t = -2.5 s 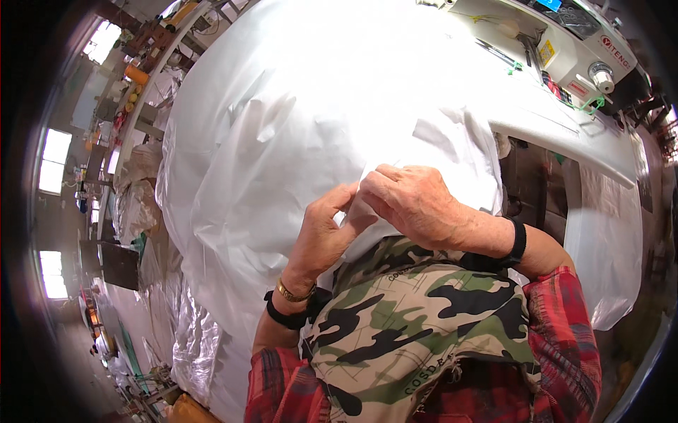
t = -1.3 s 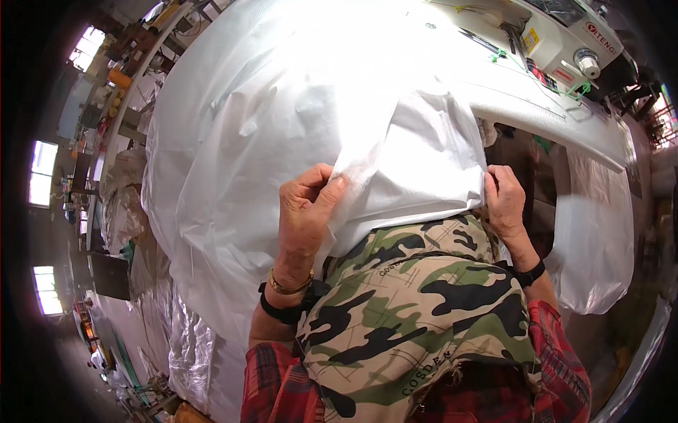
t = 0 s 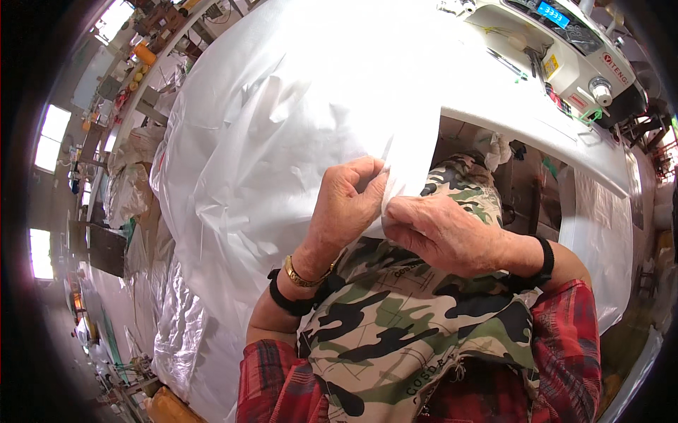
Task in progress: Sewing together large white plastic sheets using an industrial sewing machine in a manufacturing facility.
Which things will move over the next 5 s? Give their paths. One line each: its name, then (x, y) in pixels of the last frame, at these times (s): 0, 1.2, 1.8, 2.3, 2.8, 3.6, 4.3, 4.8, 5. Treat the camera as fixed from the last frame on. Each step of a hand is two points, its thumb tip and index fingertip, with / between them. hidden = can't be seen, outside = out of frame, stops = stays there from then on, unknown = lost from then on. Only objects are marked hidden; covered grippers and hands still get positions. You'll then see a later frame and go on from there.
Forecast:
large white plastic sheet: (297, 122) (300, 100) (289, 111) (282, 149) (273, 131) (283, 102) (308, 81) (329, 72) (331, 69)
left hand: (389, 173)/(393, 179) (335, 148)/(331, 152) (366, 208)/(364, 208) (370, 207)/(370, 210) (376, 212)/(365, 175) (372, 201)/(373, 187) (351, 197)/(353, 185) (400, 213)/(392, 214) (403, 207)/(393, 208)
right hand: (392, 236)/(402, 230) (370, 181)/(372, 170) (376, 202)/(371, 196) (388, 195)/(377, 189) (388, 202)/(384, 192) (384, 175)/(389, 164) (408, 108)/(417, 91) (423, 71)/(434, 55) (425, 72)/(439, 61)

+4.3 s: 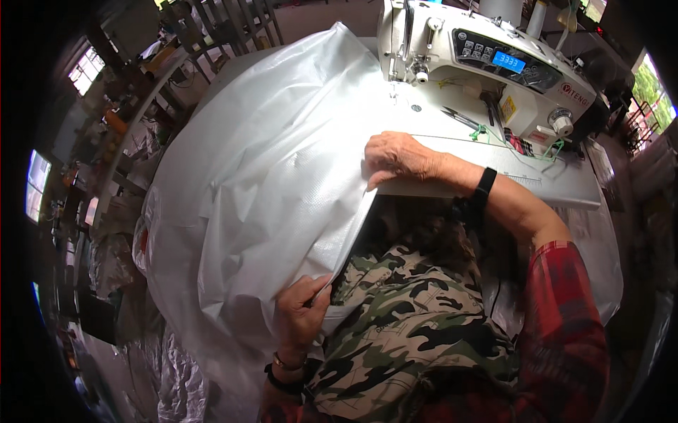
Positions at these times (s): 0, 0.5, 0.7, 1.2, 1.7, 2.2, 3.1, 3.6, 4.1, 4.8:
large white plastic sheet: (270, 180) (289, 166) (290, 163) (282, 157) (273, 144) (247, 167) (264, 195) (251, 196) (254, 191) (282, 193)
left hand: (328, 289)/(328, 277) (376, 295)/(369, 298) (378, 289)/(369, 293) (380, 216)/(370, 219) (388, 146)/(381, 150) (402, 131)/(391, 114) (303, 294)/(310, 302) (294, 288)/(303, 293) (300, 291)/(303, 295) (347, 284)/(346, 272)
right hand: (370, 191)/(377, 170) (380, 145)/(390, 125) (383, 146)/(395, 130) (389, 137)/(394, 124) (398, 138)/(395, 123) (402, 131)/(398, 118) (400, 127)/(398, 132) (404, 126)/(403, 145) (444, 195)/(456, 205) (371, 247)/(373, 254)

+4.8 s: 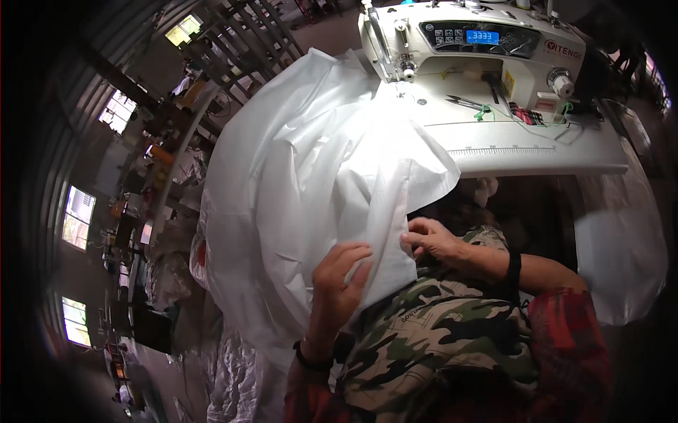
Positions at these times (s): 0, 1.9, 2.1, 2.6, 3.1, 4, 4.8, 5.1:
large white plastic sheet: (312, 190) (295, 192) (283, 168) (292, 187) (308, 209) (309, 226) (309, 230) (307, 232)
left hand: (370, 260)/(368, 250) (378, 164)/(370, 176) (373, 138)/(366, 141) (387, 205)/(383, 210) (448, 238)/(443, 218) (398, 196)/(403, 194) stops
right hand: (398, 232)/(402, 240) (423, 167)/(411, 153) (338, 189)/(327, 169) (408, 214)/(411, 208) (417, 194)/(404, 191) (417, 194)/(403, 191) (419, 193)/(407, 188) (416, 180)/(409, 173)

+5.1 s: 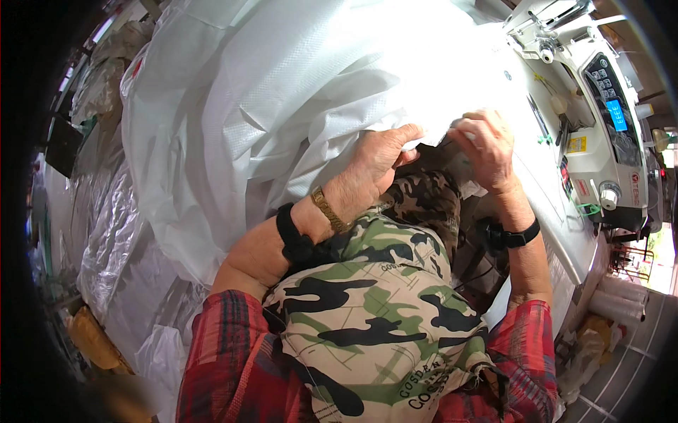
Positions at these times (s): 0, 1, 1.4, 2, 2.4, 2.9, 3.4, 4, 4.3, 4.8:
large white plastic sheet: (281, 95) (278, 100) (273, 100) (276, 83) (290, 74) (302, 62) (303, 59) (318, 48) (328, 42) (338, 42)
left hand: (421, 129)/(423, 129) (417, 130)/(418, 133) (422, 132)/(425, 133) (413, 135)/(419, 134) (423, 149)/(428, 158) (413, 145)/(423, 131) (415, 156)/(418, 148) (409, 137)/(425, 129) (407, 129)/(413, 129) (424, 158)/(433, 158)
right hand: (450, 134)/(454, 122) (447, 153)/(439, 138) (445, 152)/(440, 140) (437, 145)/(426, 131) (428, 157)/(422, 138) (428, 149)/(435, 146) (450, 113)/(453, 108) (442, 104)/(454, 99) (448, 102)/(467, 88) (466, 70)/(485, 61)

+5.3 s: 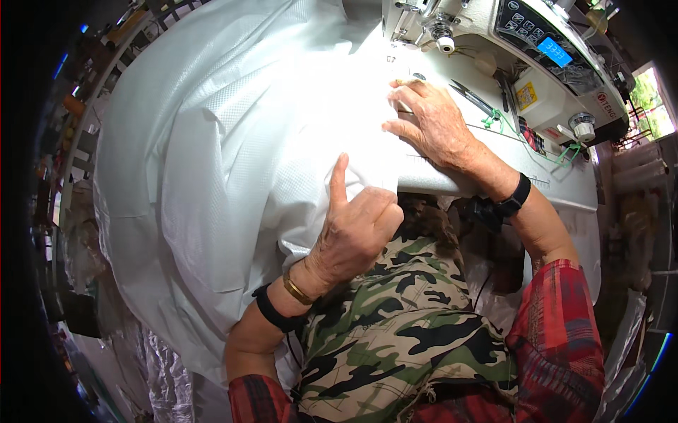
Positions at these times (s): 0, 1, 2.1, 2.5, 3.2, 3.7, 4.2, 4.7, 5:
large white plastic sheet: (244, 159) (237, 134) (245, 117) (235, 124) (218, 147) (192, 175) (191, 173) (187, 171) (196, 158)
left hand: (387, 213)/(386, 218) (392, 122)/(395, 122) (378, 140)/(383, 133) (375, 115)/(374, 119) (363, 99)/(366, 104) (373, 98)/(376, 102) (371, 99)/(377, 103) stops
right hand: (386, 129)/(396, 101) (400, 108)/(394, 90) (400, 98)/(389, 95) (398, 105)/(390, 96) (405, 85)/(398, 80) (405, 73)/(401, 71) (417, 60)/(408, 70) stops

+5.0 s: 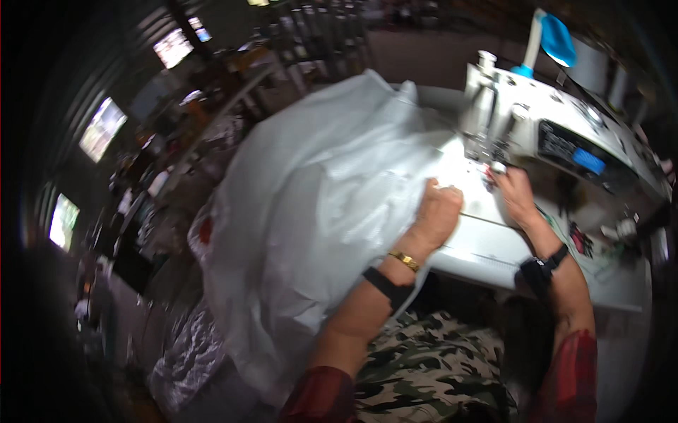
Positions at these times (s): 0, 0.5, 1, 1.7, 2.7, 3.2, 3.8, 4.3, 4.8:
large white plastic sheet: (312, 211) (333, 206) (332, 211) (316, 218) (311, 218) (313, 213) (298, 230) (297, 222) (298, 236)
metal thread snips: hidden hidden hidden hidden (501, 219) (467, 200) (522, 212) (494, 299) (494, 299)
left hand: (450, 201)/(453, 204) (452, 207)/(451, 209) (451, 213)/(450, 216) (445, 176)/(443, 180) (423, 194)/(425, 193) (426, 197)/(427, 187) (430, 192)/(430, 196) (439, 195)/(431, 198) (244, 304)/(219, 286)
right hand: (491, 170)/(486, 177) (488, 164)/(485, 171) (488, 166)/(482, 170) (482, 180)/(482, 177) (499, 211)/(503, 208) (463, 194)/(473, 186) (527, 202)/(535, 191) (500, 203)/(501, 186) (376, 143)/(390, 108)

